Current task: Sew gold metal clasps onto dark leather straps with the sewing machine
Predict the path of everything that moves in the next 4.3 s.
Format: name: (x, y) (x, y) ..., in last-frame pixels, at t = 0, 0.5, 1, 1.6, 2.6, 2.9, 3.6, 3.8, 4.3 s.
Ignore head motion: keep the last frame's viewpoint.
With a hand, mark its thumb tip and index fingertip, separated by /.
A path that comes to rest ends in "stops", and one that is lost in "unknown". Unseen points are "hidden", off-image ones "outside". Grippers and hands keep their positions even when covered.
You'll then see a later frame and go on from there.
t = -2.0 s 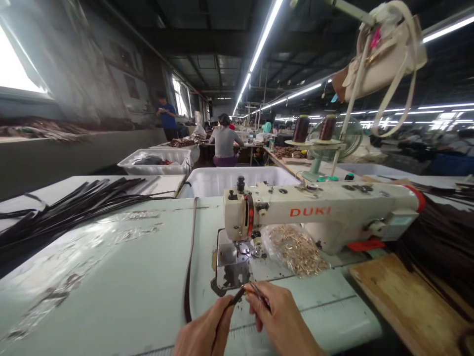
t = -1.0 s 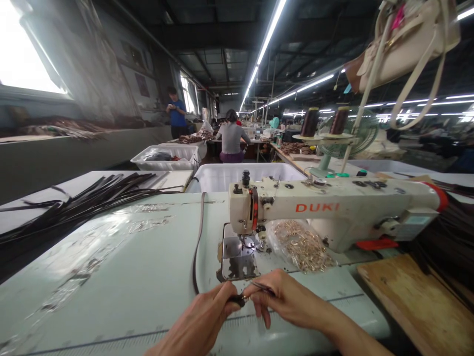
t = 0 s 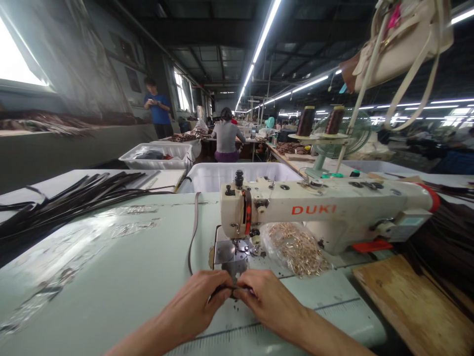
dark leather strap: (190, 259) (206, 231) (213, 224) (216, 236) (216, 236) (236, 252) (235, 246) (235, 246) (231, 248)
gold metal clasp: (234, 292) hidden hidden hidden hidden hidden (237, 254) stops
left hand: (229, 289)/(230, 298) (230, 258)/(231, 262) (229, 258)/(233, 253) (230, 255)/(237, 251) (231, 255)/(235, 256) (232, 254)/(236, 253) (229, 246)/(234, 248) (231, 243)/(237, 241) (232, 243)/(239, 246)
right hand: (237, 291)/(241, 304) (241, 261)/(236, 261) (245, 261)/(240, 267) (245, 262)/(240, 261) (246, 261)/(241, 259) (245, 265)/(243, 261) (249, 252)/(245, 249) (249, 251)/(246, 249) (236, 266)/(235, 269)

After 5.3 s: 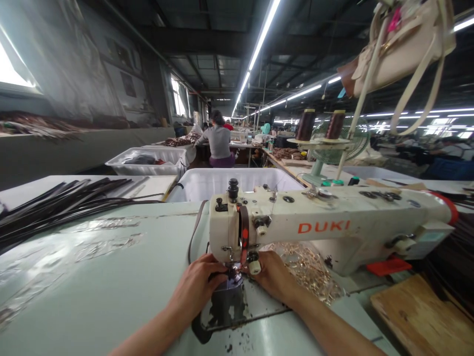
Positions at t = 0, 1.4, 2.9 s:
dark leather strap: (190, 247) (190, 262) (187, 280)
left hand: (225, 275)/(231, 272) (222, 279)/(228, 282) (226, 310)/(232, 323)
right hand: (249, 269)/(247, 273) (242, 280)/(241, 267) (237, 273)/(240, 263)

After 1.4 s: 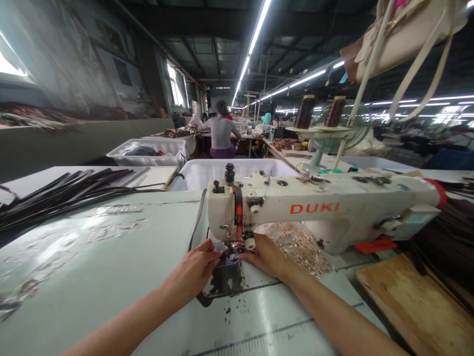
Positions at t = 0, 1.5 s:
dark leather strap: (192, 242) (189, 257)
left hand: (221, 256)/(227, 260) (225, 281)/(230, 292)

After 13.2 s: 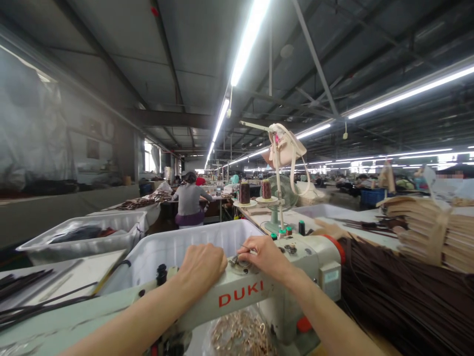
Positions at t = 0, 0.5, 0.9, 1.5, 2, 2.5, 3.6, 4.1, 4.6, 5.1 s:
dark metal thread snips: (250, 251) (269, 250) (239, 243) (233, 245) (229, 242) (229, 240) hidden hidden outside hidden
silver thread bobbin: (238, 261) (238, 261) hidden hidden hidden hidden hidden hidden outside hidden
left hand: (221, 254)/(215, 267) (220, 255)/(232, 251) (218, 266)/(239, 263) (220, 267)/(235, 267) (220, 268)/(238, 266) (220, 268)/(239, 267) (229, 262)/(224, 274) (232, 262)/(228, 273) outside unknown
right hand: (239, 256)/(237, 256) (269, 258)/(260, 256) (247, 258)/(244, 256) (247, 258)/(245, 255) (246, 259)/(246, 253) (246, 260)/(248, 253) (261, 260)/(266, 257) (244, 268)/(245, 267) outside unknown

